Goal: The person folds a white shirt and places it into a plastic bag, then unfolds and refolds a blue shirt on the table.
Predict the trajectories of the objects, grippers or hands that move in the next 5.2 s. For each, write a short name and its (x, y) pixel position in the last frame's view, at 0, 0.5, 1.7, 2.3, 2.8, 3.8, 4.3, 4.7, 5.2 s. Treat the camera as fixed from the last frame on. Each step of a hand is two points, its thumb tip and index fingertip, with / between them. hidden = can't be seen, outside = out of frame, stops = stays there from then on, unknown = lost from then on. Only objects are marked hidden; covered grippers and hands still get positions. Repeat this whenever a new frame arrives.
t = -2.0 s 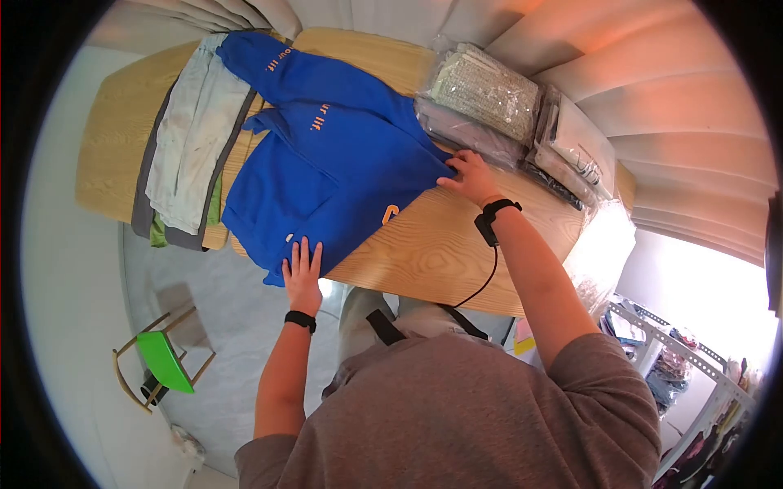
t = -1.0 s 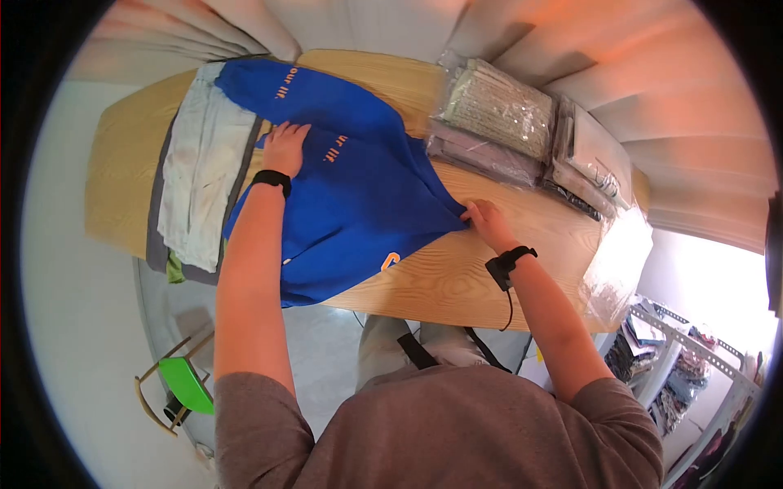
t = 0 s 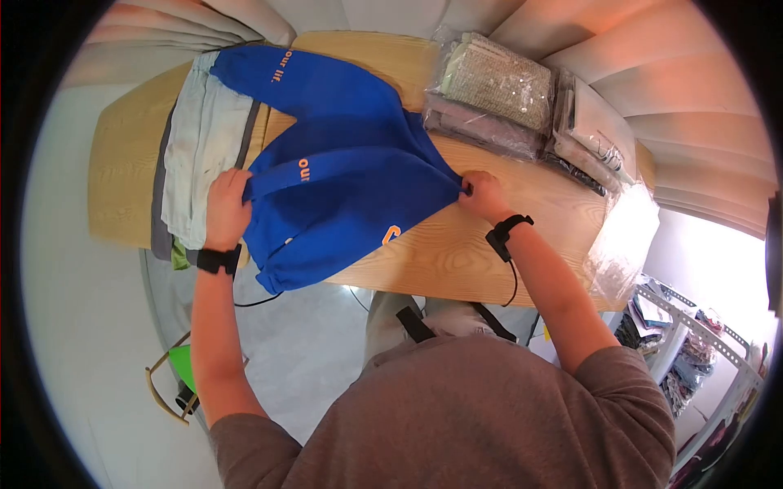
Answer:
blue sweatshirt with orange lettering: (352, 183) (339, 182) (316, 176) (309, 176) (333, 205) (346, 193) (341, 205) (363, 226) (441, 233)
left hand: (244, 201)/(248, 176) (272, 287)/(272, 277) (223, 223)/(220, 204) (231, 225)/(230, 214) (243, 249)/(248, 228) (314, 249)/(311, 238) (311, 262)/(310, 229) (315, 267)/(328, 236) (378, 252)/(401, 229)
right hand: (461, 195)/(467, 189) (463, 196)/(467, 189) (340, 76)/(348, 71) (332, 69)/(335, 69) (391, 147)/(405, 141) (414, 130)/(406, 118) (408, 144)/(407, 121) (458, 195)/(468, 180) (539, 232)/(546, 217)

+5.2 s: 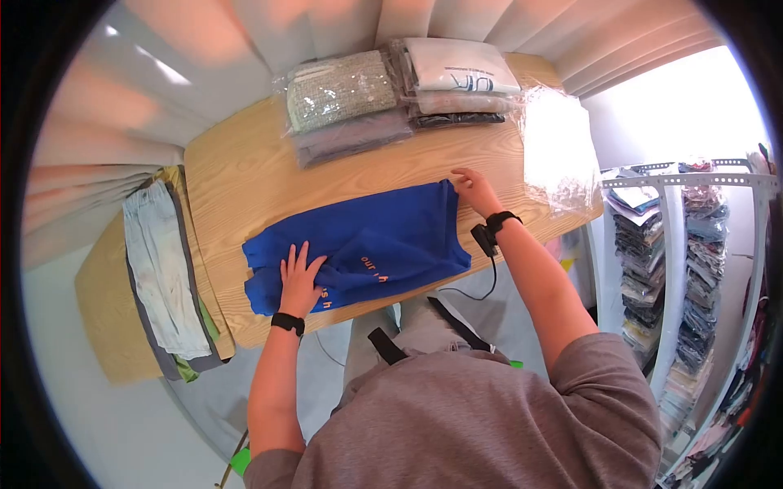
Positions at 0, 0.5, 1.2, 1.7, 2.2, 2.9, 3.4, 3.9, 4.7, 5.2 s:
blue sweatshirt with orange lettering: (361, 244) (375, 242) (385, 240) (357, 248) (343, 250) (348, 251) (345, 252) (370, 239) (390, 237) (389, 237)
left hand: (318, 289)/(324, 260) (325, 318)/(326, 309) (299, 345)/(287, 332) (245, 270)/(242, 264) (241, 245)/(245, 245) (262, 253)/(257, 257) (260, 261)/(264, 259) (296, 254)/(291, 245) (314, 245)/(315, 239) (336, 247)/(331, 244)
right hand: (456, 191)/(454, 174) (456, 187)/(458, 182) (463, 188)/(458, 190) (462, 187)/(456, 188) (450, 189)/(456, 188) (358, 257)/(354, 228) (351, 260)/(347, 229) (328, 277)/(321, 251) (376, 249)/(385, 226) (385, 241)/(395, 218)

